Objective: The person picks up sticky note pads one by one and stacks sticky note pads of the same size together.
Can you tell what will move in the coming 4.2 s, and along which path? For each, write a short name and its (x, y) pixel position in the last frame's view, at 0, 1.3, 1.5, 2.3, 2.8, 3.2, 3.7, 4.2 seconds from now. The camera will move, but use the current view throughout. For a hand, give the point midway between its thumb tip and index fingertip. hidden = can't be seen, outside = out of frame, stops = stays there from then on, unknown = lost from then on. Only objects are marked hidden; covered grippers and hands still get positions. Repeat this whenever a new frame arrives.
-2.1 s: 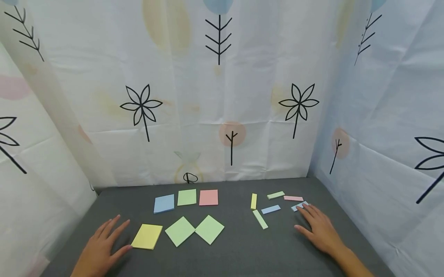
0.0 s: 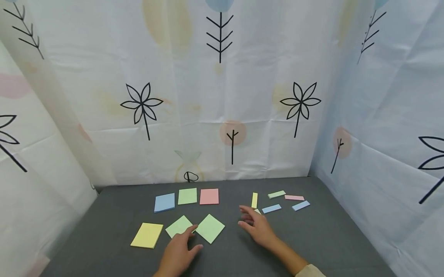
green square sticky note pad: (210, 229) (219, 223) (221, 221) stops
left hand: (198, 238) (213, 229) stops
right hand: (237, 216) (227, 215) (226, 218) (222, 226) stops

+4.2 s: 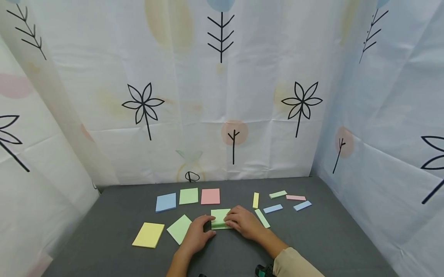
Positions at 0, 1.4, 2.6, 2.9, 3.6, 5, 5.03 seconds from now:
pink square sticky note pad: (210, 196) (210, 196) (210, 196) (210, 196) (210, 196) (225, 196) (226, 196)
right hand: (224, 224) (225, 224) (226, 224) (226, 220) (217, 206) (230, 204) (230, 204)

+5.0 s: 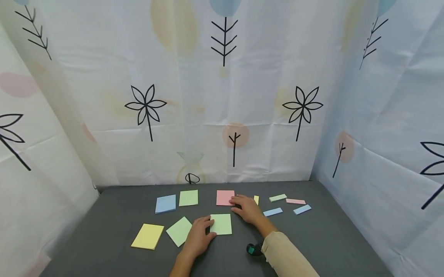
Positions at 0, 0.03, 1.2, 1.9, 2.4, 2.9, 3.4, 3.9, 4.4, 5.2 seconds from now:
right hand: (230, 206) (230, 206) (233, 206) (233, 206) (232, 203) (234, 197) stops

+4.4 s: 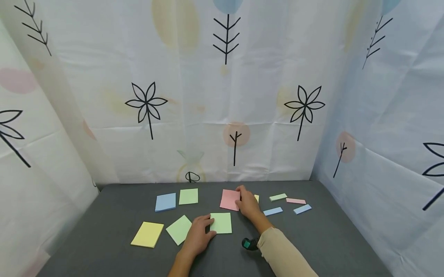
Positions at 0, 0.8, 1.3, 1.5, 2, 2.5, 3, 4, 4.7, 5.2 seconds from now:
pink square sticky note pad: (230, 200) (228, 198) (225, 210) (224, 211) (222, 214) (221, 216) (221, 220) stops
right hand: (236, 197) (235, 195) (230, 206) (230, 207) (226, 210) (225, 212) (225, 217) (224, 219) (226, 219) (225, 223)

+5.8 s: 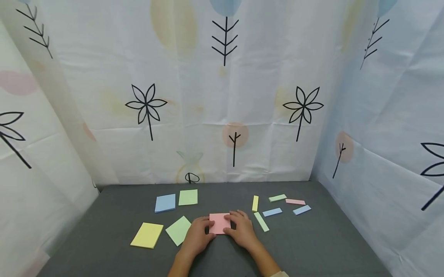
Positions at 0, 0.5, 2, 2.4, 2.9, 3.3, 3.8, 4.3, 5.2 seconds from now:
green square sticky note pad: (188, 197) (188, 197) (188, 197) (188, 197) (188, 197) (189, 198) (195, 203) stops
left hand: (214, 231) (214, 231) (204, 215) (197, 210) (187, 208) (188, 209) (193, 213) stops

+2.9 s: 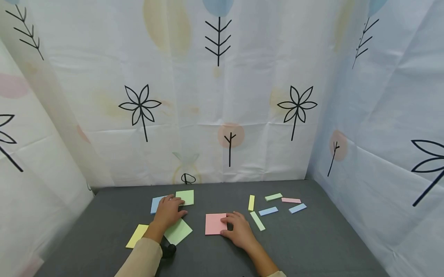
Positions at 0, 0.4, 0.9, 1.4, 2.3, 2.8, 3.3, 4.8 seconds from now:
green square sticky note pad: (185, 198) (185, 198) (191, 204) stops

